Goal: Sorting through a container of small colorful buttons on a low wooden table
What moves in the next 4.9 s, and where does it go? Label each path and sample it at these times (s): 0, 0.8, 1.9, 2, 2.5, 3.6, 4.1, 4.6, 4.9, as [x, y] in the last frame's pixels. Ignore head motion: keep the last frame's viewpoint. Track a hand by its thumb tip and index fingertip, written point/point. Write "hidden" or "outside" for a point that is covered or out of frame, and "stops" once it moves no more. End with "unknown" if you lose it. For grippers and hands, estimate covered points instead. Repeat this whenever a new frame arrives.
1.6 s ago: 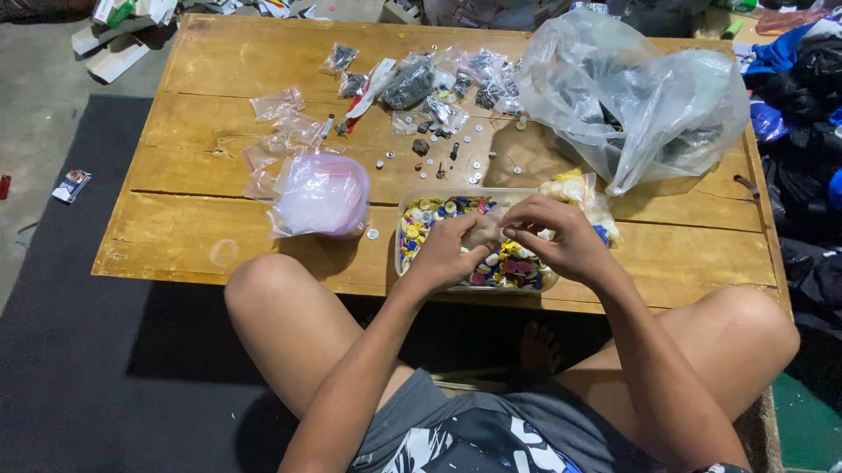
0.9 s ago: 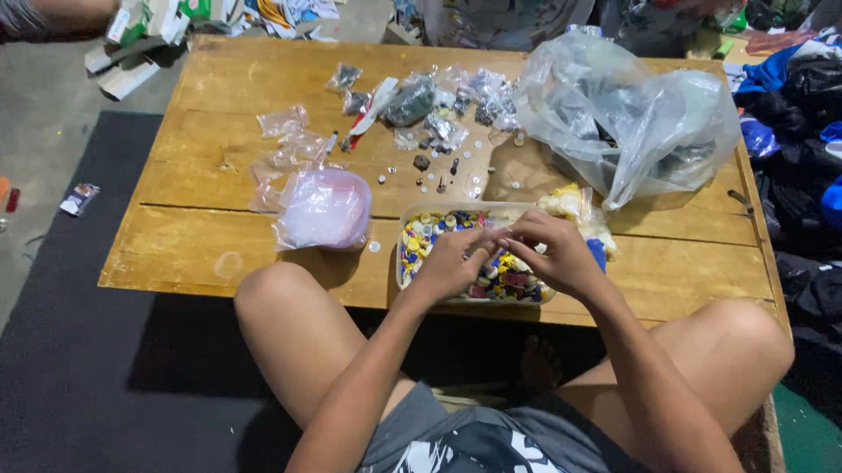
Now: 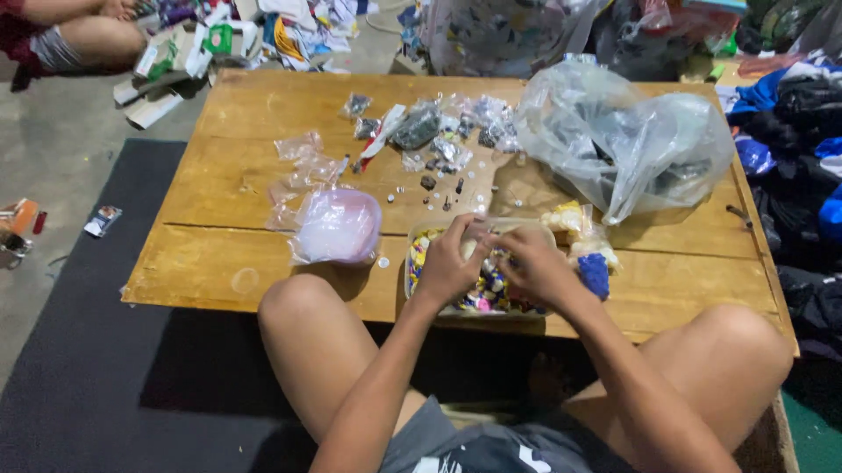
small clear zip bag of cream buttons: [474, 240] [478, 250] [486, 252] [485, 251] [472, 246] [459, 235] [459, 236] [476, 245] [486, 256]
left hand: [500, 237]/[490, 218] [499, 251]/[490, 228] [483, 269]/[486, 244] [486, 263]/[487, 243] [491, 247]/[484, 239] [479, 229]/[472, 220] [480, 230]/[468, 216] [492, 257]/[478, 229] [492, 276]/[486, 242]
right hand: [499, 258]/[491, 239] [506, 257]/[502, 251] [516, 243]/[507, 236] [514, 244]/[506, 238] [510, 270]/[506, 263] [492, 262]/[482, 251] [494, 269]/[487, 264] [509, 242]/[503, 231] [502, 240]/[497, 232]

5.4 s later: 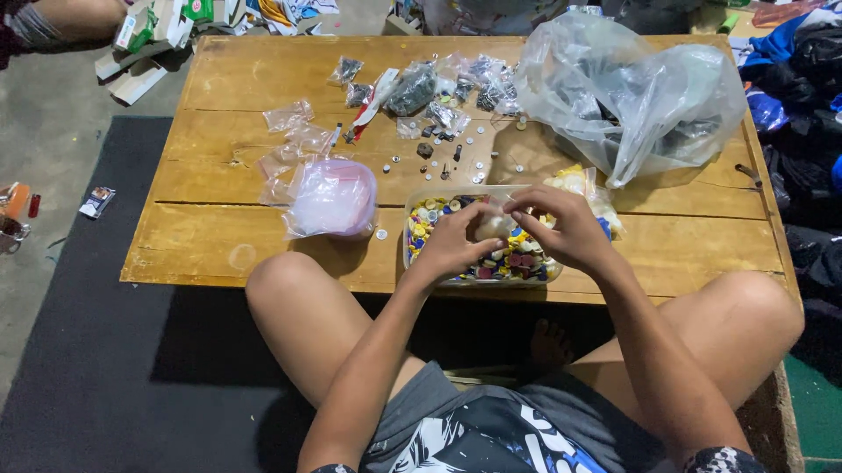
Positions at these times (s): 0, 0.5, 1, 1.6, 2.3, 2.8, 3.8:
small clear zip bag of cream buttons: [492, 225] [494, 229] [490, 229] [490, 229] [452, 204] [433, 189] [463, 205]
left hand: [499, 247]/[500, 212] [503, 243]/[496, 228] [500, 239]/[499, 226] [498, 248]/[500, 214] [471, 209]/[465, 194] [451, 190]/[441, 180] [482, 216]/[474, 201]
right hand: [512, 214]/[505, 208] [513, 217]/[505, 210] [510, 226]/[503, 217] [509, 225]/[507, 214] [498, 204]/[492, 186] [472, 231]/[462, 221] [496, 228]/[505, 220]

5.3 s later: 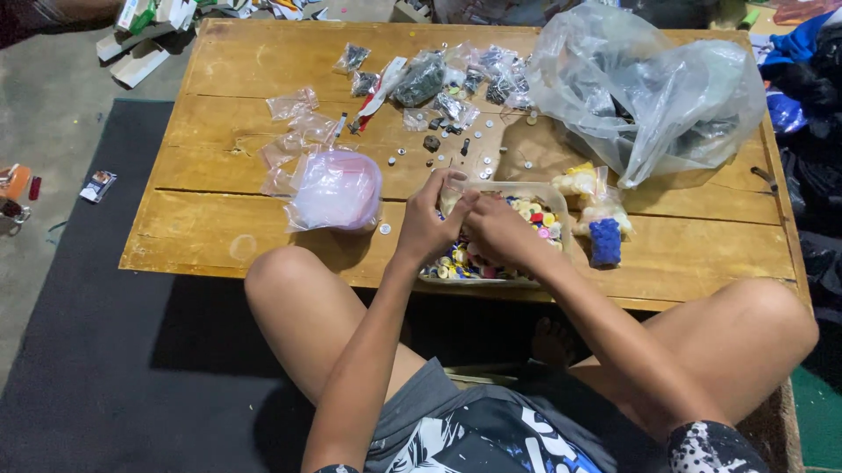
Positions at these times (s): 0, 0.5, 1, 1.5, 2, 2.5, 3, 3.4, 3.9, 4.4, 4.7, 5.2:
small clear zip bag of cream buttons: [453, 196] [457, 198] [479, 207] [477, 206] [468, 202] [481, 214] [486, 220] stops
left hand: [478, 192]/[465, 179] [483, 195]/[469, 180] [489, 224]/[480, 203] [492, 221]/[485, 197] [495, 207]/[482, 190] [486, 235]/[482, 204] [498, 241]/[498, 203] [499, 238]/[503, 211] [507, 240]/[504, 202] [504, 234]/[504, 213] [503, 238]/[505, 205] [500, 236]/[502, 204]
right hand: [472, 235]/[462, 213] [493, 229]/[480, 214] [515, 209]/[507, 189] [515, 194]/[509, 183] [501, 230]/[503, 221] [510, 209]/[511, 196] [505, 212]/[507, 199] [514, 214]/[510, 203] [521, 208]/[511, 199] [516, 212]/[510, 203] [513, 209]/[510, 202] [499, 210]/[501, 210]

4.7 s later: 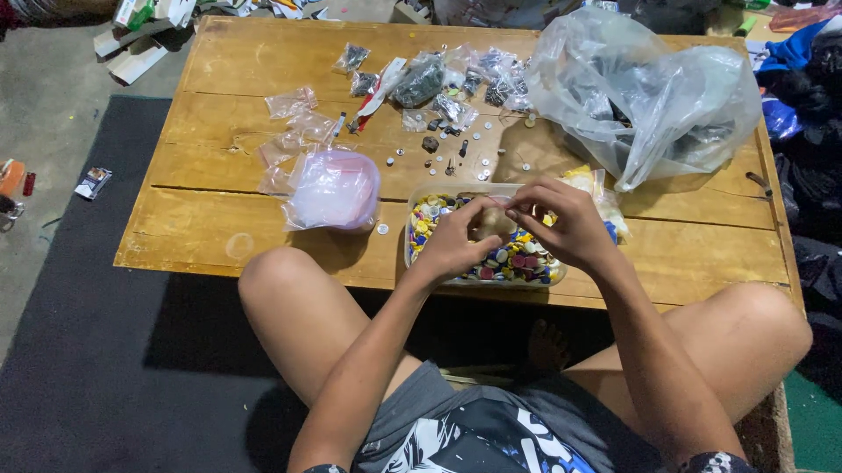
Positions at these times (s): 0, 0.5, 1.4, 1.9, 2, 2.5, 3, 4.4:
small clear zip bag of cream buttons: [493, 222] [490, 220] [460, 202] [480, 206] [483, 211] [458, 200] [458, 201] [465, 204]
left hand: [503, 241]/[505, 208] [499, 239]/[501, 207] [482, 198]/[472, 186] [491, 225]/[481, 200] [495, 233]/[485, 206] [486, 197]/[474, 184] [484, 194]/[470, 182] [492, 211]/[478, 193]
right hand: [512, 212]/[510, 205] [498, 213]/[500, 213] [487, 238]/[483, 227] [513, 203]/[511, 180] [514, 203]/[512, 186] [488, 214]/[481, 204] [485, 240]/[479, 228] [490, 243]/[489, 232]

